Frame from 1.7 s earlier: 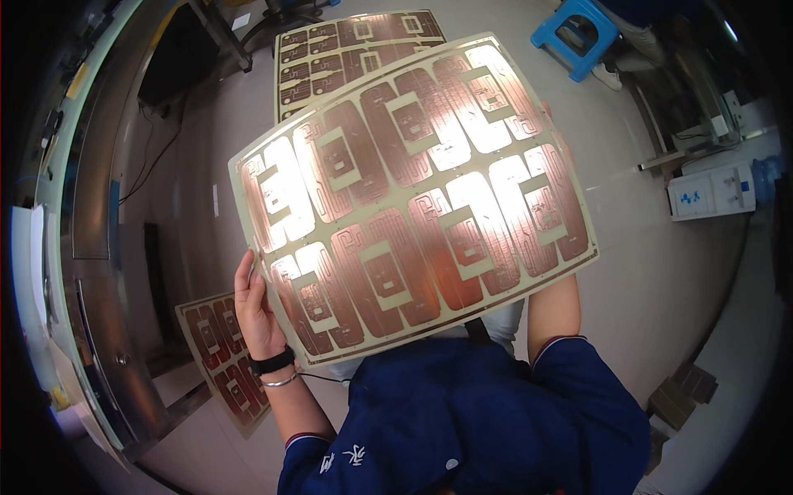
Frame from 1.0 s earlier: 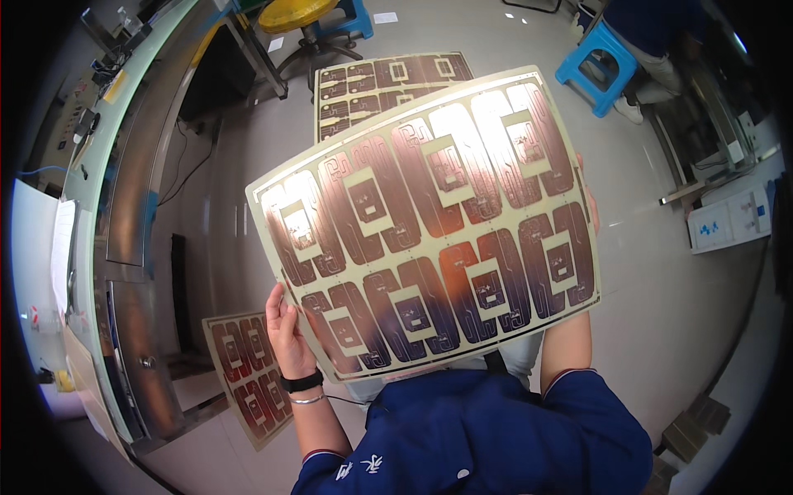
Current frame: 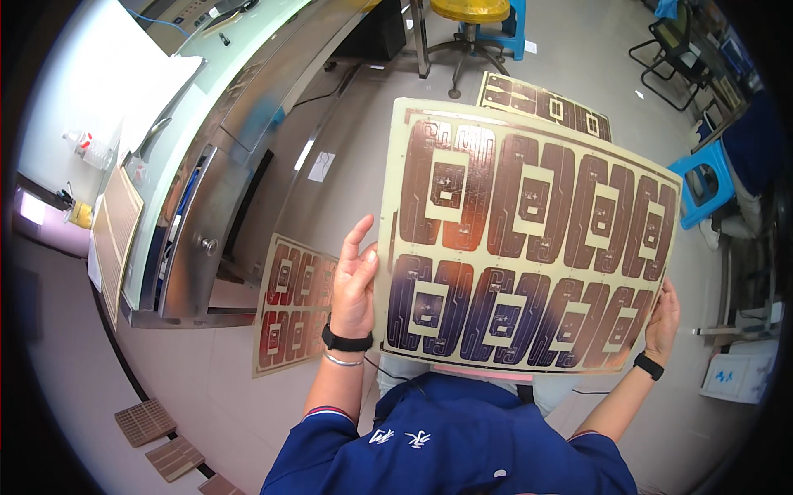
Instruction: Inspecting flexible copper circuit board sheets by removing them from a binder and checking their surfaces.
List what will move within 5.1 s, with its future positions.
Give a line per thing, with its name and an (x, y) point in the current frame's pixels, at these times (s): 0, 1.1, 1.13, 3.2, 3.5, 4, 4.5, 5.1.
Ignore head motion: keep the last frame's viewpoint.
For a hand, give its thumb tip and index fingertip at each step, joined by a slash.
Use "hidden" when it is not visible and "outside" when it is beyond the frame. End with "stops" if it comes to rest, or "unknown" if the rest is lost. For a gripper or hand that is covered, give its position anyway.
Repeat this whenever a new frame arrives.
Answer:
copper circuit sheet with rounded patterns: (545, 260) (543, 270) (546, 269) (354, 313) (314, 309) (326, 325) stops
copper circuit sheet with rectangular patterns: (545, 109) (545, 109) (545, 109) (545, 109) (545, 109) (545, 109) (557, 185) (686, 203)
left hand: (376, 254)/(369, 219) (369, 271)/(372, 246) (369, 271)/(372, 247) (345, 368)/(345, 363) (308, 367)/(317, 353) (395, 248)/(398, 232) (475, 219)/(468, 206) (499, 251)/(511, 225)
right hand: (667, 291)/(663, 274) (671, 279)/(653, 259) (673, 280)/(655, 258) (419, 335)/(407, 303) (538, 294)/(525, 273) (617, 283)/(623, 263) (604, 288)/(613, 263) (662, 304)/(669, 291)

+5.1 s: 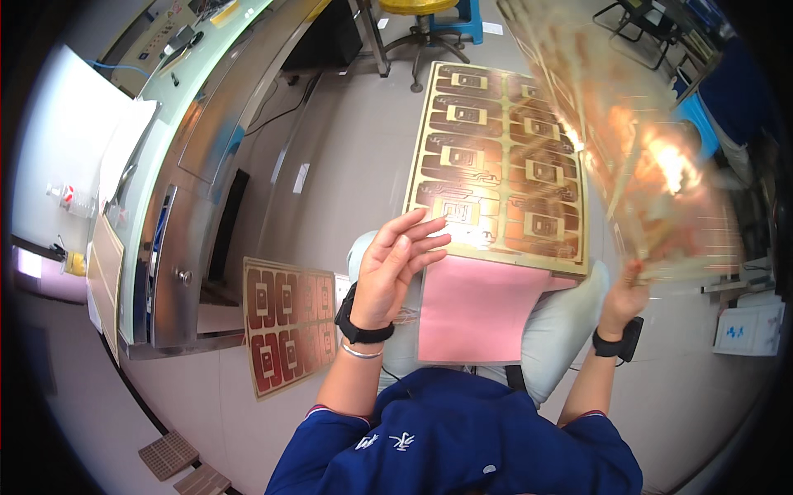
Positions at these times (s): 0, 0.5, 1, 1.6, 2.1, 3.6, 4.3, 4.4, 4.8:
copper circuit sheet with rectangular patterns: (626, 148) (543, 162) (500, 211) (489, 205) (487, 216) (512, 251) (525, 248) (523, 252) (519, 257)
left hand: (407, 237)/(421, 211) (326, 228)/(352, 203) (343, 254)/(345, 230) (326, 258)/(333, 234) (341, 261)/(350, 264) (356, 251)/(370, 226) (375, 271)/(383, 245) (375, 273)/(384, 247) (375, 272)/(377, 249)
right hand: (625, 262)/(631, 247) (656, 269)/(644, 267) (623, 263)/(612, 255) (623, 256)/(609, 248) (624, 260)/(614, 250) (629, 237)/(609, 218) (651, 255)/(640, 229) stops

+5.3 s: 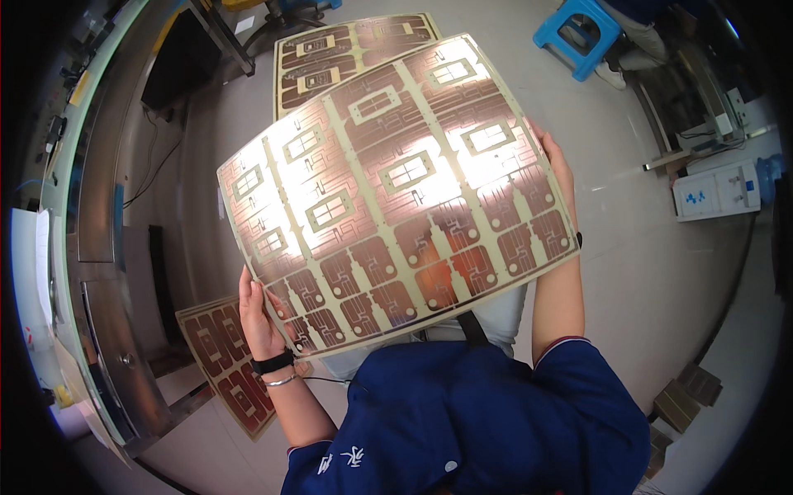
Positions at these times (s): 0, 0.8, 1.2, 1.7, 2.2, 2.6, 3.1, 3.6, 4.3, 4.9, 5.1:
copper circuit sheet with rectangular patterns: (390, 198) (364, 182) (352, 183) (315, 163) (366, 205) (377, 203) (397, 178) (613, 214) (527, 161) (501, 160) (500, 146)
left hand: (255, 281)/(251, 263) (245, 289)/(238, 264) (232, 286)/(233, 259) (205, 280)/(201, 273) (241, 262)/(227, 258) (231, 271)/(236, 239) (297, 259)/(287, 218) (411, 219)/(429, 183) (302, 227)/(269, 198) (281, 212)/(278, 205) (281, 212)/(279, 203)
right hand: (547, 135)/(522, 123) (552, 148)/(536, 139) (560, 146)/(547, 137) (598, 137)/(595, 120) (572, 144)/(549, 126) (583, 159)/(567, 131) (624, 153)/(635, 120) (701, 237)/(704, 237) (545, 212)/(545, 211) (523, 226)/(526, 211) (545, 199)/(549, 184)

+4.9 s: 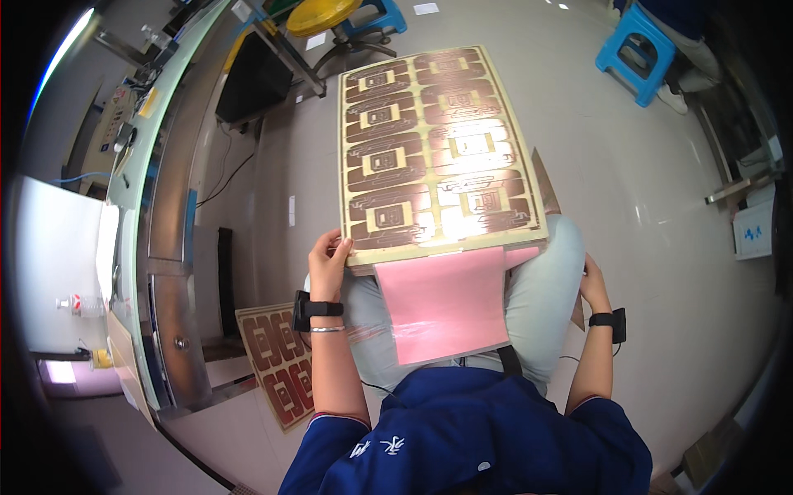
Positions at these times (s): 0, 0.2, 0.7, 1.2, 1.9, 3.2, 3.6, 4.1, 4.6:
copper circuit sheet with rounded patterns: (428, 151) (428, 151) (428, 151) (422, 151) (492, 188) (431, 223) (425, 225) (443, 214) (459, 254)
left hand: (347, 240)/(345, 232) (348, 239)/(346, 231) (344, 241)/(343, 231) (335, 242)/(332, 231) (313, 267)/(327, 241) (306, 287)/(309, 275) (298, 291)/(300, 281) (274, 300)/(278, 288) (312, 283)/(298, 256)
right hand: (571, 266)/(576, 250) (591, 243)/(597, 227) (506, 246)/(513, 215) (502, 248)/(508, 218) (613, 223)/(595, 207) (604, 218)/(590, 211) (601, 227)/(590, 223) (637, 207)/(632, 193) (623, 202)/(592, 186)

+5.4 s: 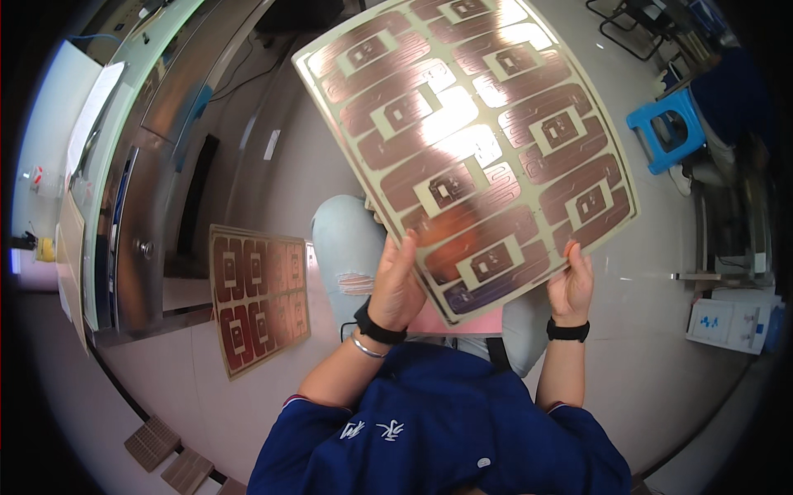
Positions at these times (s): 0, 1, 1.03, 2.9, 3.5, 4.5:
copper circuit sheet with rounded patterns: (483, 142) (436, 175) (437, 173) (460, 167) (473, 124) (479, 187)
left hand: (395, 232)/(411, 208) (322, 228)/(327, 213) (321, 228)/(327, 212) (292, 222)/(332, 204) (357, 239)/(368, 208) (330, 217)/(343, 209)
right hand: (585, 244)/(576, 232) (606, 256)/(581, 249) (606, 256)/(581, 249) (571, 252)/(559, 225) (530, 253)/(530, 220) (628, 231)/(616, 222)

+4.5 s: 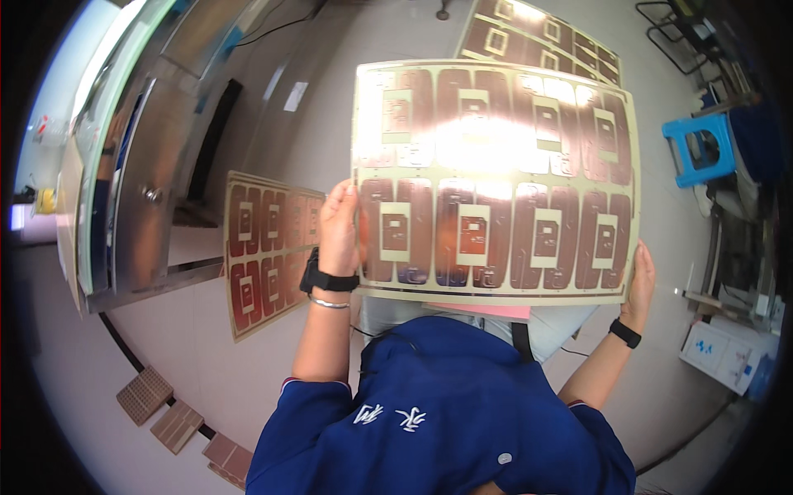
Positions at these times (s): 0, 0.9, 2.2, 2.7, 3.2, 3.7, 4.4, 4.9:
left hand: (352, 188)/(366, 180) (351, 188)/(363, 181) (348, 193)/(360, 180) (353, 192)/(373, 174) (337, 187)/(357, 170) (329, 183)/(348, 168) (326, 192)/(335, 172) (306, 186)/(310, 175)
right hand: (641, 247)/(632, 235) (635, 245)/(625, 234) (644, 249)/(633, 251) (646, 248)/(635, 252) (644, 248)/(633, 245) (649, 250)/(638, 243) (647, 256)/(639, 262) (668, 261)/(669, 245)

